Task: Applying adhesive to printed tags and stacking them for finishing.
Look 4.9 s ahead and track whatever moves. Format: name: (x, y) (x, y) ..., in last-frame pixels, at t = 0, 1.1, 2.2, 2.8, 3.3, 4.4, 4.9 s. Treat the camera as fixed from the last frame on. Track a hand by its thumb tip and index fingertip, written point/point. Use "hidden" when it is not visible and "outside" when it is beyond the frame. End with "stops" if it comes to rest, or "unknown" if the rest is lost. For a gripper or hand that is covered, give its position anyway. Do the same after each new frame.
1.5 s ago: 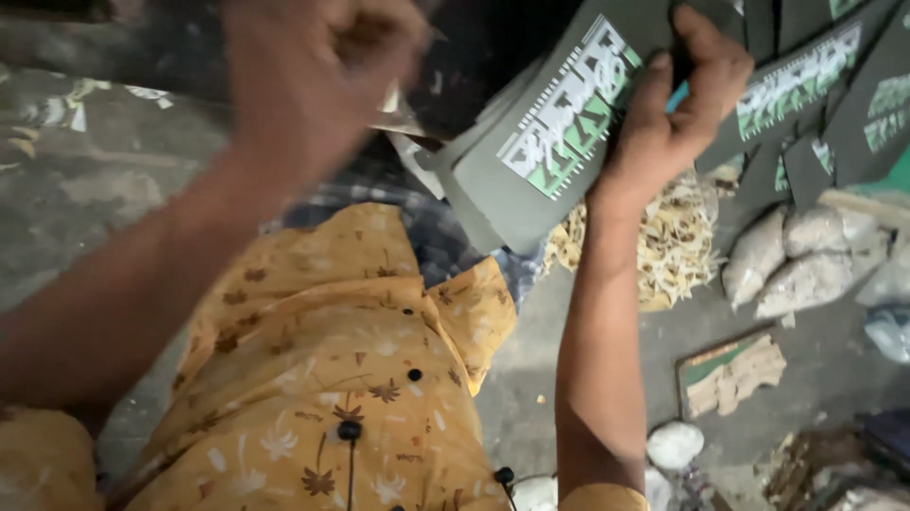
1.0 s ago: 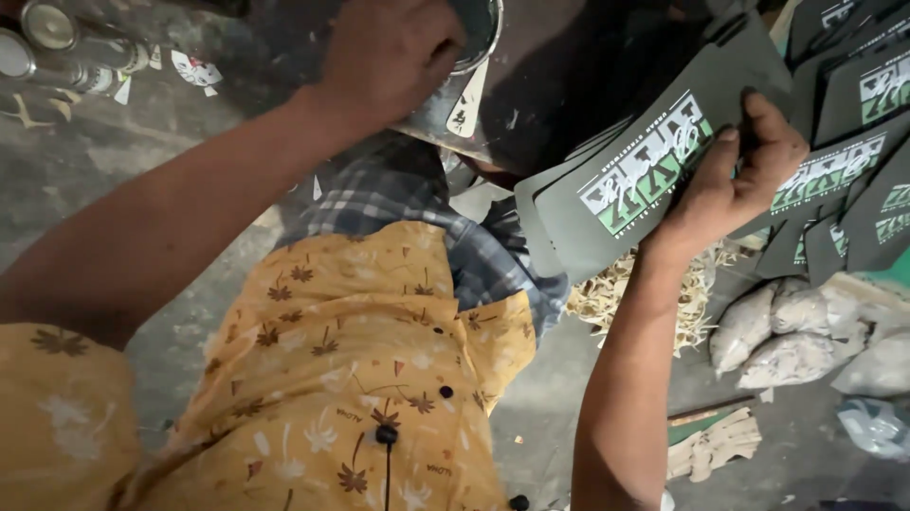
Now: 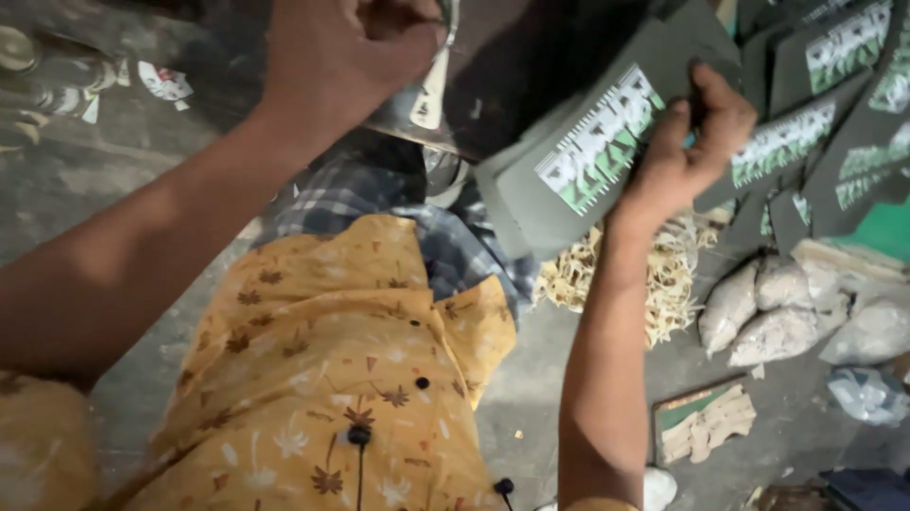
thin applicator pin: hidden (564, 150) (571, 152) (573, 130) (574, 131) hidden hidden
left hand: (441, 39)/(434, 30) (559, 143)/(551, 147) (562, 143)/(553, 148) (558, 127)/(549, 135) (557, 125)/(545, 135) unknown
right hand: (679, 112)/(696, 74) (682, 99)/(700, 79) (688, 100)/(703, 79) (685, 98)/(695, 84) (687, 98)/(698, 84) (697, 106)/(713, 67) (689, 107)/(704, 68)

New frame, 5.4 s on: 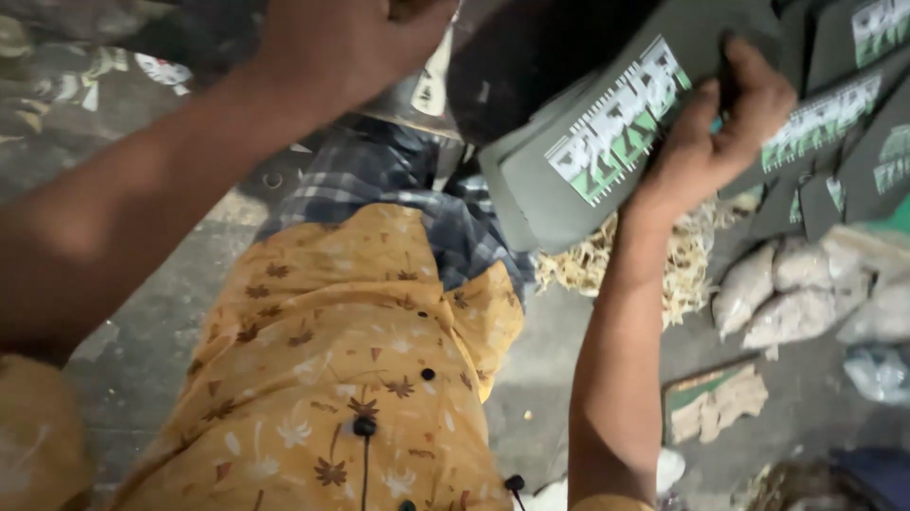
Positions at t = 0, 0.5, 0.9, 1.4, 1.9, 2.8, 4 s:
thin applicator pin: hidden (600, 109) (601, 102) (600, 102) (595, 106) (526, 176) hidden
dark green printed tag: (620, 125) (618, 121) (617, 122) (618, 122) (610, 122) (596, 138) (630, 132)
left hand: (446, 21)/(434, 13) (592, 109)/(589, 111) (588, 100)/(580, 109) (586, 101)/(576, 111) (583, 102)/(573, 112) (518, 163)/(519, 161) outside
right hand: (710, 92)/(730, 50) (710, 80)/(753, 55) (713, 79)/(746, 50) (714, 75)/(726, 64) (704, 81)/(735, 55) (709, 108)/(751, 54) (745, 48)/(767, 21)

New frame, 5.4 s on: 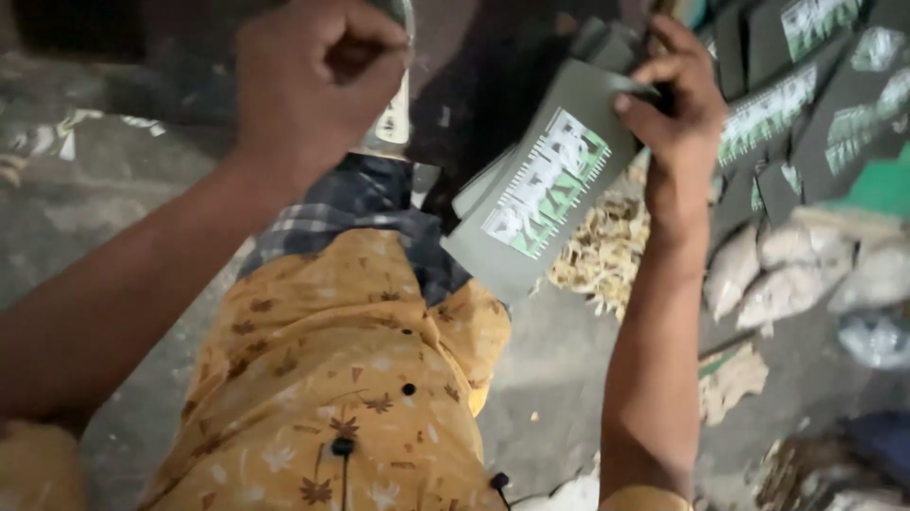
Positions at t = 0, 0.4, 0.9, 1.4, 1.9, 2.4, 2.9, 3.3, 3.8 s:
thin applicator pin: hidden (590, 151) (596, 150) (596, 145) (568, 137) (548, 156) (527, 167) (522, 180) (525, 187)
dark green printed tag: (546, 185) (531, 194) (536, 197) (535, 197) (527, 194) (532, 195) (534, 192) (538, 189) (543, 190)
left hand: (407, 60)/(401, 51) (585, 150)/(576, 141) (589, 150)/(581, 144) (588, 146)/(578, 144) (564, 145)/(552, 145) (541, 154)/(530, 156) (522, 173)/(515, 168) (515, 183)/(511, 175) (512, 188)/(511, 182)
right hand: (627, 105)/(649, 87) (605, 108)/(634, 93) (603, 109)/(631, 101) (604, 112)/(631, 105) (603, 110)/(631, 104) (604, 114)/(632, 108) (607, 113)/(632, 105) (614, 104)/(633, 96) (616, 103)/(636, 92)

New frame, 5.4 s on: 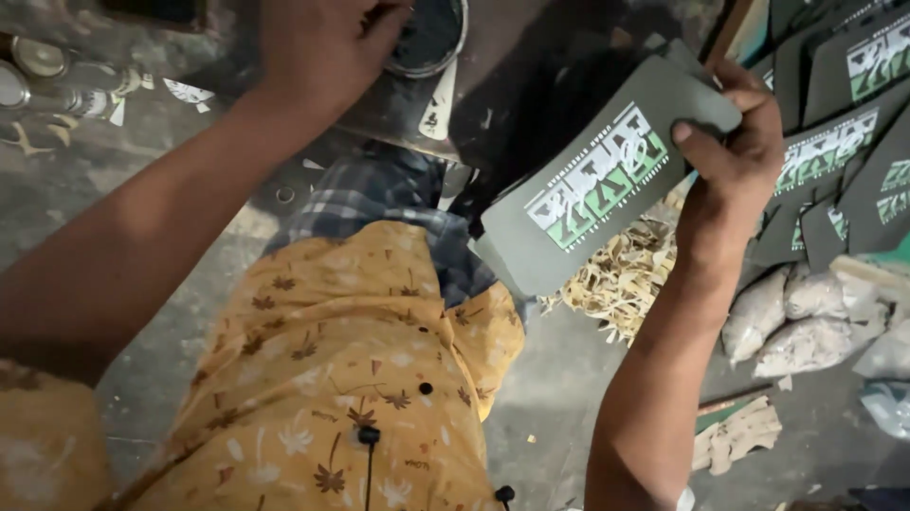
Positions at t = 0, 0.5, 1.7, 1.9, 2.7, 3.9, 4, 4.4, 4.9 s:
thin applicator pin: hidden hidden (558, 193) (557, 196) (554, 181) (557, 178) (557, 178) (525, 176) (506, 186)
right hand: (686, 132)/(715, 98) (677, 133)/(713, 99) (681, 122)/(717, 95) (682, 123)/(715, 100) (683, 125)/(714, 103) (684, 120)/(711, 102) (684, 119)/(712, 100) (725, 111)/(743, 143) (734, 122)/(742, 90)

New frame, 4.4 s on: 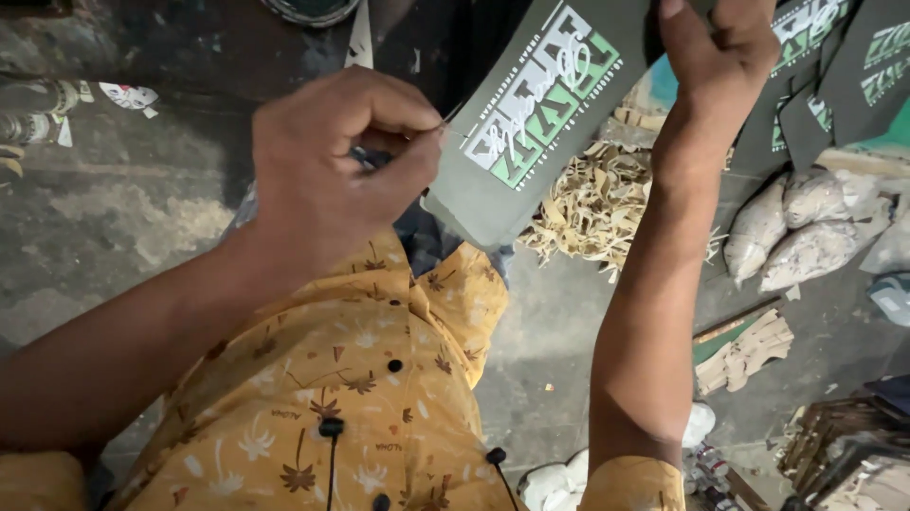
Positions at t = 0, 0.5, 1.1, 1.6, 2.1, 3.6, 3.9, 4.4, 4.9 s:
thin applicator pin: (442, 126) (427, 142) (424, 141) (490, 130) (534, 95) hidden hidden (537, 100) (537, 96)
dark green printed tag: (540, 97) (543, 103) (764, 59) (787, 48) stops
dark green printed tag: hidden hidden (534, 114) (546, 116) (557, 109) (551, 118) (550, 115) (557, 111) (558, 110)
left hand: (438, 135)/(425, 133) (419, 148)/(410, 143) (414, 141)/(408, 135) (477, 131)/(465, 139) (522, 97)/(508, 100) outside outside (523, 99)/(507, 100) (514, 98)/(510, 102)
right hand: (670, 11)/(697, 45) (680, 21)/outside (853, 38)/outside (616, 58)/(645, 0) (621, 51)/(644, 4) (624, 59)/(634, 39) (626, 59)/(629, 48) (620, 59)/(621, 35) (626, 52)/(626, 27)

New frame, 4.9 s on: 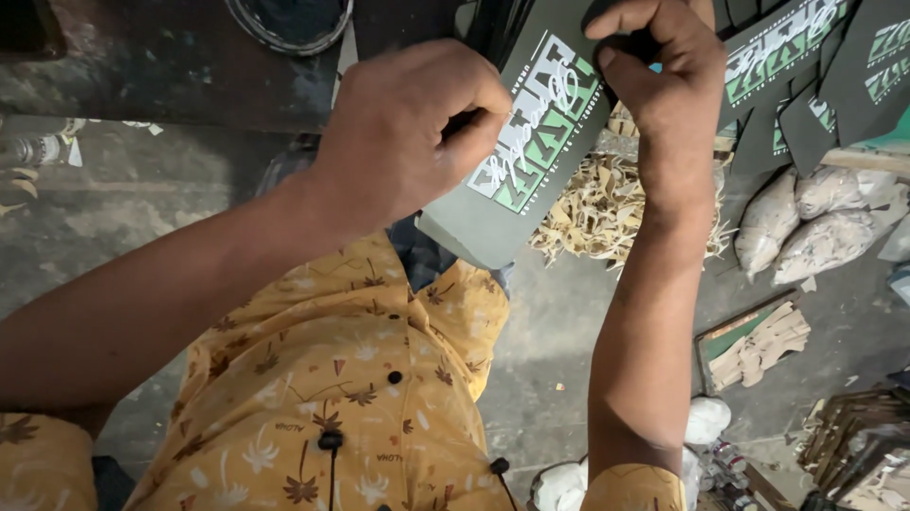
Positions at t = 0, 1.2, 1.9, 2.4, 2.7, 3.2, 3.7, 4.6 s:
thin applicator pin: (510, 111) hidden hidden (486, 167) (492, 161) (490, 165) (492, 163) (483, 150)
left hand: (489, 113)/(482, 118) (268, 0)/outside (310, 25)/(304, 24) (480, 164)/(469, 163) (483, 159)/(470, 165) (478, 159)/(468, 165) (479, 158)/(469, 163) (478, 148)/(463, 157)
right hand: (606, 59)/(603, 34) (607, 65)/(603, 46) (606, 59)/(604, 41) (604, 50)/(601, 30) (607, 44)/(598, 25) (612, 42)/(641, 73) stops

